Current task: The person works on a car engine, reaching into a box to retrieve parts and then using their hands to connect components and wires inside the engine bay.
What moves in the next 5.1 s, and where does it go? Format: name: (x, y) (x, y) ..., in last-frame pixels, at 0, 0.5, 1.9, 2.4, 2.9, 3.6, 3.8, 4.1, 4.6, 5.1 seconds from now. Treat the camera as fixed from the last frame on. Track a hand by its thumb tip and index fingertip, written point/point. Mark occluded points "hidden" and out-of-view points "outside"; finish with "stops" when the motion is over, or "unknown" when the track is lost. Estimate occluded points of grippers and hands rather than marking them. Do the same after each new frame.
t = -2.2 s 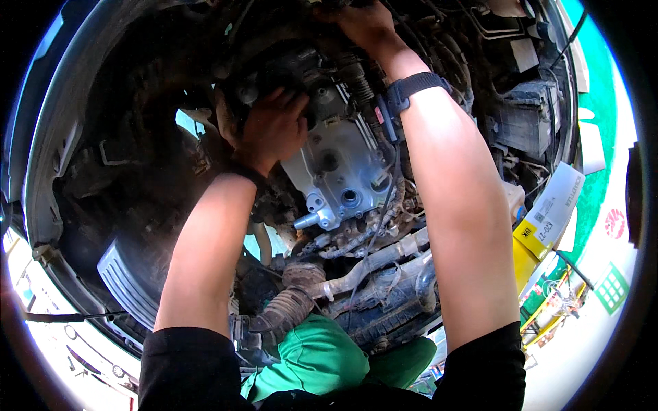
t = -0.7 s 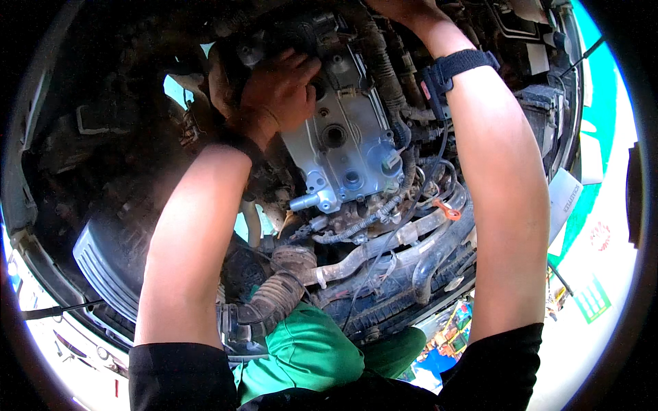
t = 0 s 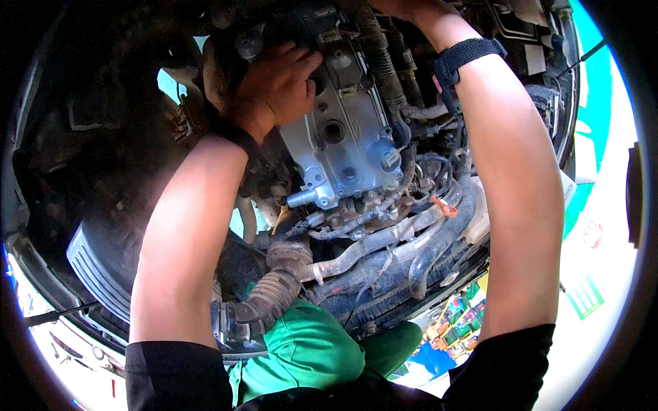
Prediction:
black corrugated wiring harness: (376, 51) (378, 43) (387, 41) (395, 44) (411, 52) (415, 68) (418, 79) (423, 78) (425, 80) (421, 87)
left hand: (306, 76)/(313, 54) (363, 36)/(353, 19) (351, 41)/(336, 53) (354, 44)/(336, 53) (356, 48)/(339, 56) (373, 50)/(356, 64) (375, 56)/(357, 71) (374, 58)/(358, 71) (380, 54)/(365, 64) (370, 54)/(353, 62)
right hand: outside outside outside outside (424, 8)/outside (414, 8)/outside (417, 9)/outside (420, 7)/outside (420, 5)/outside outside

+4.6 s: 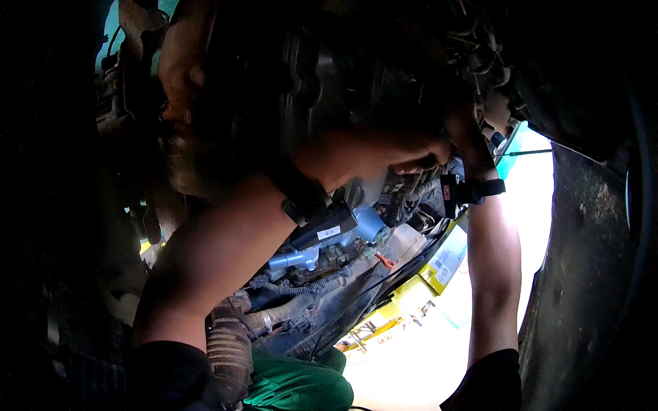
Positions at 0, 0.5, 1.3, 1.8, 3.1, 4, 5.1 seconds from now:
black corrugated wiring harness: (428, 175) (427, 183) hidden hidden (371, 126) (342, 113) (313, 83)
left hand: (443, 167)/(428, 168) (438, 164)/(424, 165) (439, 167)/(433, 165) (441, 165)/(441, 167) (335, 120)/(335, 87) (295, 101)/(289, 74) (314, 110)/(319, 70)
right hand: (435, 92)/(435, 78) (439, 89)/(440, 81) (438, 84)/(435, 72) (439, 89)/(434, 74) (401, 69)/(391, 73) (405, 66)/(386, 74) (393, 48)/(383, 43)

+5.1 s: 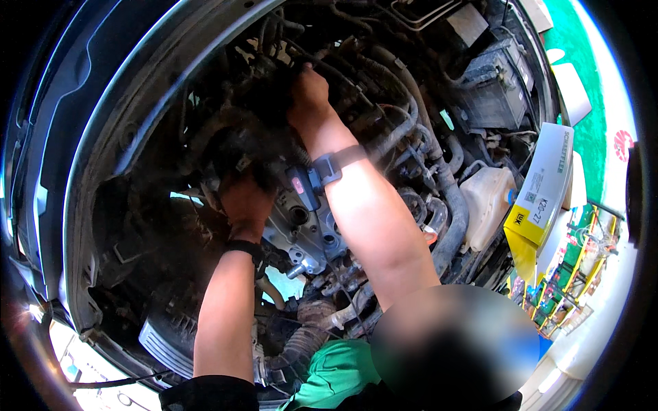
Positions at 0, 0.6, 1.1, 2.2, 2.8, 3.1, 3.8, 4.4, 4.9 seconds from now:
black corrugated wiring harness: (280, 149) (288, 148) (294, 147) (293, 135) (300, 137) (300, 144) (305, 139) (309, 136) (297, 132)
left hand: (270, 175)/(252, 157) (268, 174)/(249, 148) (266, 175)/(246, 150) (274, 171)/(257, 153) (273, 169)/(262, 160) (275, 166)/(268, 153) stops
right hand: (290, 76)/(293, 75) (294, 71)/(288, 68) (285, 70)/(274, 72) (273, 86)/(259, 69) (283, 98)/(272, 91) (285, 90)/(277, 76) (276, 98)/(269, 86) (279, 98)/(282, 82) (260, 93)/(256, 69)

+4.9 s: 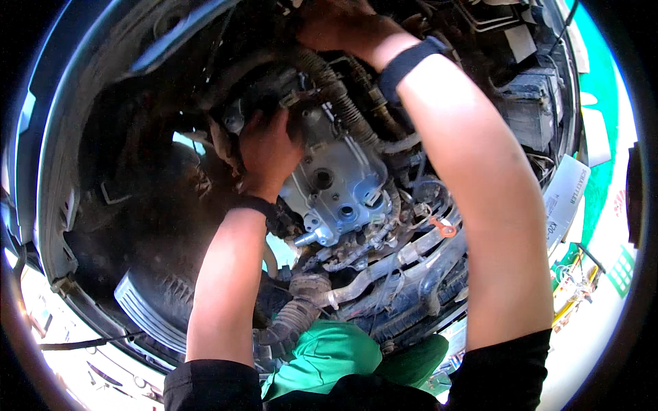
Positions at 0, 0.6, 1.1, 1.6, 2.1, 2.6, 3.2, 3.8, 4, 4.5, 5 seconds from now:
black corrugated wiring harness: (331, 88) (346, 101) (335, 88) (323, 79) (318, 87) (306, 91) (304, 94) (346, 106) (335, 114) (351, 113) (343, 107)
left hand: (298, 126)/(289, 106) (299, 124)/(290, 105) (299, 121)/(287, 98) (304, 120)/(297, 104) (304, 123)/(303, 115) (291, 130)/(280, 122) (287, 137)/(279, 128) (287, 139)/(273, 116) (290, 140)/(275, 118) (300, 127)/(286, 104) (303, 130)/(289, 110)
right hand: (303, 37)/(302, 12) (310, 55)/(312, 38) (324, 33)/(323, 18) (312, 75)/(314, 63) (304, 96)/(328, 93) (303, 100)/(324, 95) (304, 102)/(324, 96) (310, 50)/(324, 41) (301, 53)/(323, 49) (326, 41)/(330, 33) (317, 37)/(308, 28)

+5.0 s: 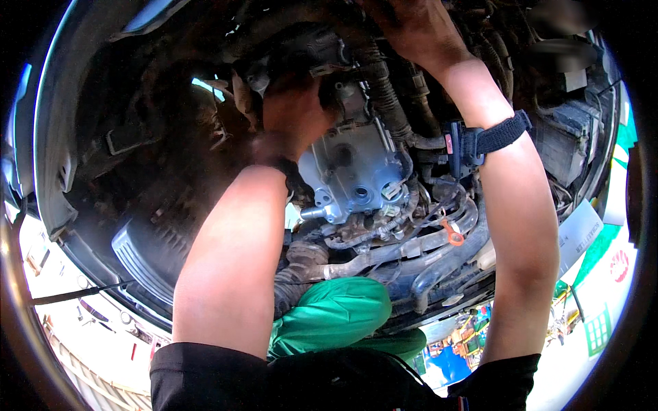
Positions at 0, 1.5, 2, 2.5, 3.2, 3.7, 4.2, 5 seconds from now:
black corrugated wiring harness: (380, 87) (378, 87) (368, 79) (360, 95) (358, 91) (367, 94) (374, 89) (369, 58)
left hand: (331, 98)/(320, 75) (331, 95)/(323, 73) (324, 98)/(318, 75) (316, 102)/(310, 72) (314, 102)/(304, 83) (320, 103)/(313, 78) (314, 103)/(306, 76) (316, 99)/(298, 79)
right hand: (368, 6)/outside (382, 34)/(376, 24) (373, 29)/(369, 24) (358, 22)/(352, 22) (349, 19)/(341, 14) (364, 32)/(365, 32) (364, 17)/(372, 18) (343, 46)/outside

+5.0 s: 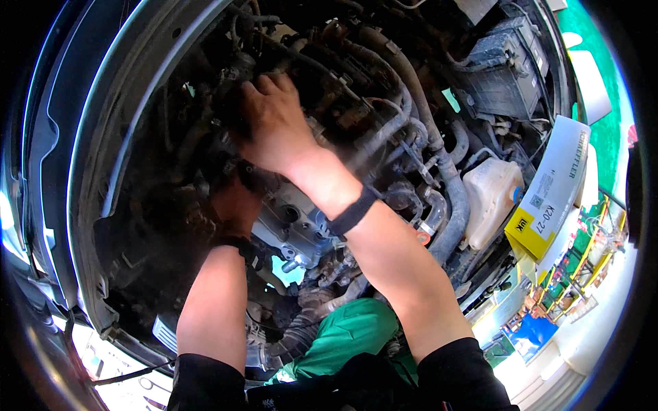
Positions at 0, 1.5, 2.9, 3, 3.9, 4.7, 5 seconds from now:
black corrugated wiring harness: (257, 139) (282, 156) (273, 151) (277, 154) (277, 153) (276, 152) (285, 155)
left hand: (258, 176)/(240, 166) (260, 178)/(243, 160) (265, 177)/(241, 154) (265, 178)/(243, 154) (267, 175)/(244, 152) (262, 174)/(253, 158) (262, 174)/(252, 158)
right hand: (235, 141)/(239, 89) (261, 59)/(256, 65) (262, 101)/(255, 100) (259, 111)/(264, 104) (229, 105)/(226, 88) (243, 109)/(232, 97) (244, 109)/(238, 98)

